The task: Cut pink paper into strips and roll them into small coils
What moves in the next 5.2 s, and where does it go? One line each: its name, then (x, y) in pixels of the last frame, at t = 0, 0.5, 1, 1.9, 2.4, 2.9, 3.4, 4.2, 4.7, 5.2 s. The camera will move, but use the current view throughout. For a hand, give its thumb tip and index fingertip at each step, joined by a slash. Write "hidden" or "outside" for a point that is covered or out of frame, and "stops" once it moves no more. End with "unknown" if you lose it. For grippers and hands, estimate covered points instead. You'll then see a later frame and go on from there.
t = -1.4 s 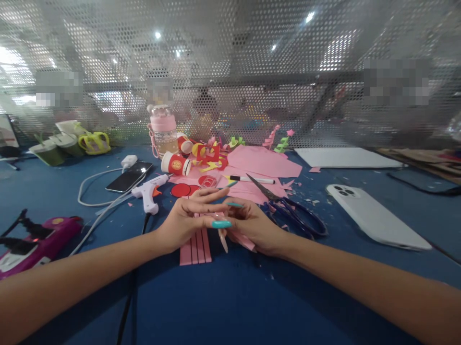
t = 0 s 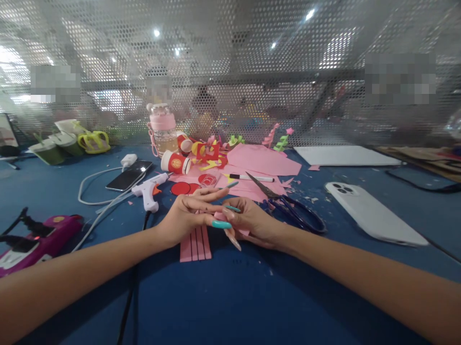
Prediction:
small folded pink paper strip: (224, 219) (224, 221) (230, 233) (223, 217) (222, 217) (224, 218) (222, 215) stops
left hand: (228, 222)/(228, 209) (227, 224)/(227, 210) (230, 232)/(241, 225) (226, 218)/(233, 204) (227, 222)/(236, 205) (228, 225)/(235, 225) (225, 218)/(232, 214) (226, 217)/(228, 211) (230, 224)/(231, 208) (227, 223)/(228, 208)
right hand: (217, 213)/(230, 225) (218, 214)/(222, 227) (218, 226)/(224, 231) (220, 215)/(213, 215) (220, 217)/(219, 219) (226, 212)/(223, 219) (216, 215)/(221, 222) (227, 209)/(225, 222) (220, 209)/(223, 222) (218, 206)/(214, 214)

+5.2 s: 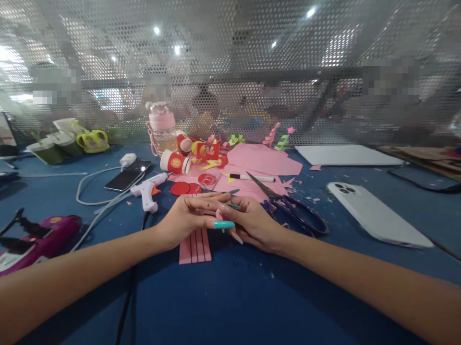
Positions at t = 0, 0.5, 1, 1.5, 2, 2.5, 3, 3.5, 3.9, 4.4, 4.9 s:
left hand: (228, 224)/(229, 209) (226, 218)/(226, 208) (228, 226)/(230, 208) (227, 220)/(227, 211) (226, 223)/(229, 205) (225, 219)/(226, 208) (231, 224)/(234, 214) (229, 226)/(235, 220) (225, 215)/(230, 209) (217, 200)/(219, 189) (215, 201)/(215, 215)
right hand: (219, 206)/(214, 215) (216, 208)/(218, 217) (216, 205)/(220, 215) (216, 210)/(220, 219) (218, 207)/(220, 217) (224, 207)/(225, 218) (220, 216)/(216, 221) (215, 212)/(211, 223) (222, 200)/(211, 217) (217, 205)/(228, 220) (213, 201)/(216, 220)

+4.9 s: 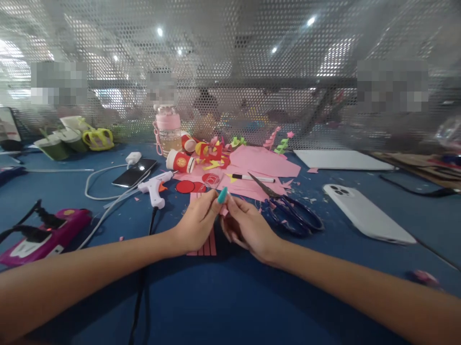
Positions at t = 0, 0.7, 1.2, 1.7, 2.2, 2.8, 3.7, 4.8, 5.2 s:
left hand: (222, 196)/(221, 210) (219, 197)/(217, 211) (220, 197)/(213, 210) (218, 194)/(216, 208) (220, 196)/(218, 209) (214, 200)/(210, 212) (224, 198)/(217, 213) (231, 200)/(222, 214) (219, 196)/(213, 210)
right hand: (222, 195)/(222, 213) (219, 200)/(221, 218) (220, 200)/(225, 220) (220, 199)/(224, 220) (220, 200)/(227, 221) (220, 200)/(227, 223) (221, 203)/(227, 222) (220, 200)/(223, 218) (223, 199)/(227, 216)

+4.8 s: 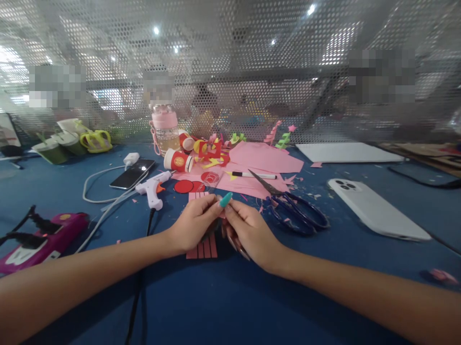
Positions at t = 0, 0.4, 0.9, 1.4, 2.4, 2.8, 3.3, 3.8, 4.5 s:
left hand: (229, 200)/(221, 215) (217, 196)/(211, 211) (217, 197)/(213, 213) (221, 212)/(216, 212) (228, 216)/(216, 219) (220, 207)/(218, 217) (219, 201)/(216, 217) (218, 200)/(217, 214) (232, 219)/(214, 217)
right hand: (218, 201)/(221, 219) (221, 199)/(226, 217) (223, 202)/(225, 218) (227, 209)/(229, 220) (224, 206)/(230, 221) (226, 205)/(230, 221) (223, 207)/(229, 223) (223, 204)/(228, 221) (229, 203)/(235, 223)

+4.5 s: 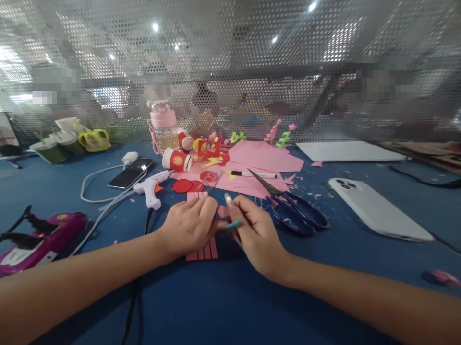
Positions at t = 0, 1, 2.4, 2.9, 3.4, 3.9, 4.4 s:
left hand: (229, 219)/(212, 218) (226, 214)/(212, 222) (225, 210)/(212, 219) (228, 219)/(221, 208) (226, 214)/(215, 218) (226, 215)/(215, 218) (228, 215)/(214, 213)

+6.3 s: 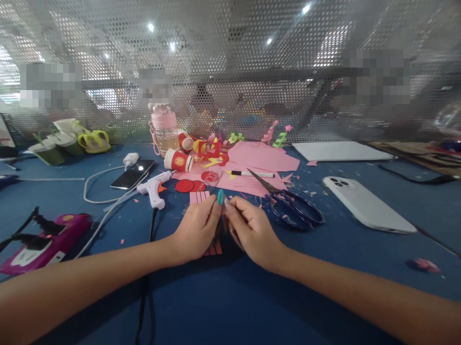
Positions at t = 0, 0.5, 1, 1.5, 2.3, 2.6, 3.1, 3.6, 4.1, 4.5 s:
small folded pink paper strip: (223, 207) (223, 208) (225, 209) (214, 199) (203, 186) (197, 176) (201, 174) (204, 176) stops
large blue-handled scissors: (281, 196) (281, 196) (281, 196) (277, 194) (270, 217) (274, 221) (266, 230) (265, 231) (263, 236) (262, 235)
left hand: (222, 200)/(221, 217) (222, 201)/(220, 217) (222, 201)/(219, 218) (215, 187)/(213, 208) (198, 180)/(203, 201) (190, 169)/(193, 194) (193, 170)/(197, 197) (196, 176)/(201, 198) (196, 179)/(200, 203) (197, 178)/(201, 204)
right hand: (225, 203)/(230, 221) (226, 204)/(232, 221) (226, 205)/(234, 223) (278, 199)/(290, 192) (248, 211)/(252, 227) (239, 219)/(251, 228) (242, 229)/(263, 238) (242, 234)/(265, 244) stops

